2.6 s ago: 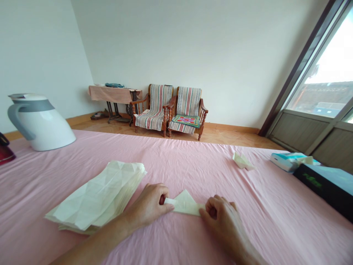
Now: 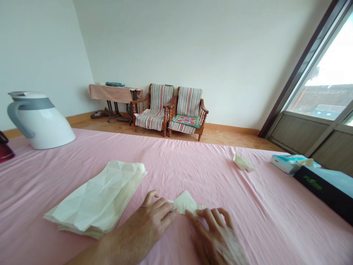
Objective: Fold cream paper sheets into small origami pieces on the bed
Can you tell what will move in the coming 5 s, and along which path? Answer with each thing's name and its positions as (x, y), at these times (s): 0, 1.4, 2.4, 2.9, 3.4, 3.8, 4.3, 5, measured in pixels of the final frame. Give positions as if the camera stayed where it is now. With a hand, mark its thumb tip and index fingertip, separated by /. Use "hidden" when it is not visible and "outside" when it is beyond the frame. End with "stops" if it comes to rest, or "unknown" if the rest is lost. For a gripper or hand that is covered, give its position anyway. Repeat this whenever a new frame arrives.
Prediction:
folded cream paper sheet: (185, 202) (185, 205) (190, 203) (192, 204) stops
left hand: (172, 226)/(183, 215) (163, 215)/(163, 222) (182, 217)/(183, 215) (188, 222)/(193, 220) (188, 221)/(191, 220) (189, 220)/(194, 220) stops
right hand: (196, 230)/(187, 211) (206, 222)/(202, 221) (209, 212)/(200, 195) (199, 214)/(205, 196) (205, 212)/(205, 204) (207, 213)/(205, 205) (208, 217)/(201, 205) (200, 226)/(195, 204)

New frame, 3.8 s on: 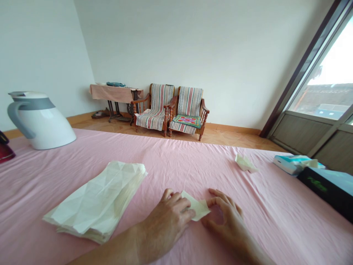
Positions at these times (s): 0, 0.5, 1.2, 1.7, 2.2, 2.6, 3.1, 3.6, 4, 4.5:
folded cream paper sheet: (195, 206) (195, 207) (193, 208) (191, 208) (185, 209) stops
left hand: (191, 223)/(196, 222) (192, 223)/(197, 222) (192, 222)/(197, 222) (189, 225)/(193, 218) (171, 204)/(164, 210) (166, 204)/(165, 208) (167, 205)/(169, 211) (171, 207)/(169, 216) (171, 227)/(168, 221) (170, 217)/(175, 219)
right hand: (209, 215)/(207, 207) (210, 219)/(203, 207) (201, 228)/(197, 206) (201, 222)/(200, 219) (204, 224)/(197, 217) (201, 226)/(197, 220) (202, 228)/(196, 218) (201, 227)/(196, 217) (200, 221)/(197, 216) (201, 221)/(197, 217)

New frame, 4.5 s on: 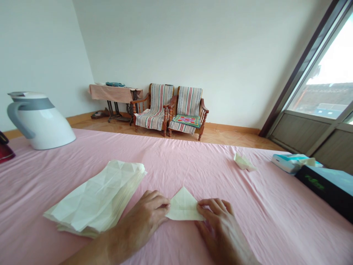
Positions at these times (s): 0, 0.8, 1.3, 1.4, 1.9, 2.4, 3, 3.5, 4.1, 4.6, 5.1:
folded cream paper sheet: (184, 206) (184, 200) (184, 201) (184, 201) (184, 200) (185, 201) (184, 204) (186, 205) (191, 205) stops
left hand: (169, 215)/(174, 217) (167, 203)/(172, 191) (171, 204)/(171, 214) (173, 208)/(173, 215) (175, 213)/(174, 215) (168, 209)/(168, 219) (168, 197)/(171, 204) (167, 200)/(171, 202) (188, 220)/(195, 210) (187, 213)/(194, 209) (186, 215)/(200, 209)
right hand: (200, 219)/(196, 214) (201, 204)/(202, 213) (207, 206)/(202, 198) (205, 208)/(195, 201) (200, 217)/(189, 212) (205, 216)/(200, 210) (203, 212)/(197, 217) (203, 208)/(208, 220) (211, 211)/(200, 194) (210, 208)/(203, 206) (204, 203)/(201, 207)

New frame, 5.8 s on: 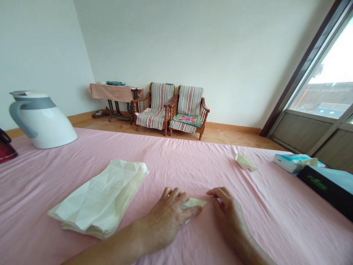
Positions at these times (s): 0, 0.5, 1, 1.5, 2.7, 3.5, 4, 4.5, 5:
folded cream paper sheet: (192, 204) (191, 205) (185, 206) stops
left hand: (187, 215)/(205, 206) (190, 214)/(202, 208) (164, 198)/(176, 194) (169, 198)/(173, 207) (166, 201)/(175, 201) (170, 196)/(170, 205) (167, 195)/(170, 199) (171, 208)/(177, 212) (167, 212)/(179, 201)
right hand: (215, 201)/(207, 199) (212, 220)/(198, 214) (202, 229)/(196, 206) (202, 225)/(197, 206) (204, 224)/(199, 206) (204, 223)/(198, 206) (205, 222)/(198, 206) (201, 223)/(191, 209) (201, 223)/(196, 204)

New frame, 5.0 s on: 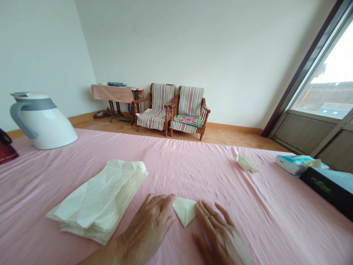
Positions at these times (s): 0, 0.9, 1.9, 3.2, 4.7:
folded cream paper sheet: (185, 210) (185, 209) (185, 209) (191, 206) (194, 203)
left hand: (167, 214)/(179, 204) (171, 202)/(176, 209) (168, 199)/(172, 201) (176, 189)/(178, 196) (197, 212)/(193, 192)
right hand: (201, 226)/(195, 206) (199, 223)/(199, 202) (205, 216)/(199, 201) (211, 206)/(201, 200) (200, 213)/(193, 217)

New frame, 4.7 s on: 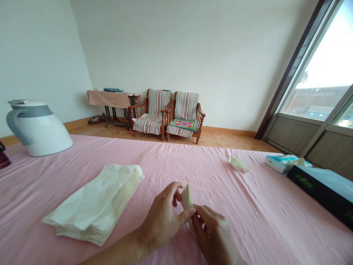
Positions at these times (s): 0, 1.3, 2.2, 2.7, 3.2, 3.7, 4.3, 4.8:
folded cream paper sheet: (188, 202) (192, 217) (191, 213) (192, 216) (189, 215) (187, 215) (191, 216) (190, 218)
left hand: (190, 210)/(186, 192) (187, 222)/(194, 220) (190, 232)/(188, 235) (187, 237)/(195, 237) (188, 252)/(199, 233) (186, 252)/(197, 233) (185, 253)/(195, 233) (181, 221)/(185, 222)
right hand: (193, 211)/(187, 215) (203, 218)/(191, 214) (197, 228)/(192, 237) (207, 222)/(196, 224) (198, 217)/(189, 200) (192, 216)/(183, 204) (205, 226)/(191, 205) (201, 232)/(189, 213)

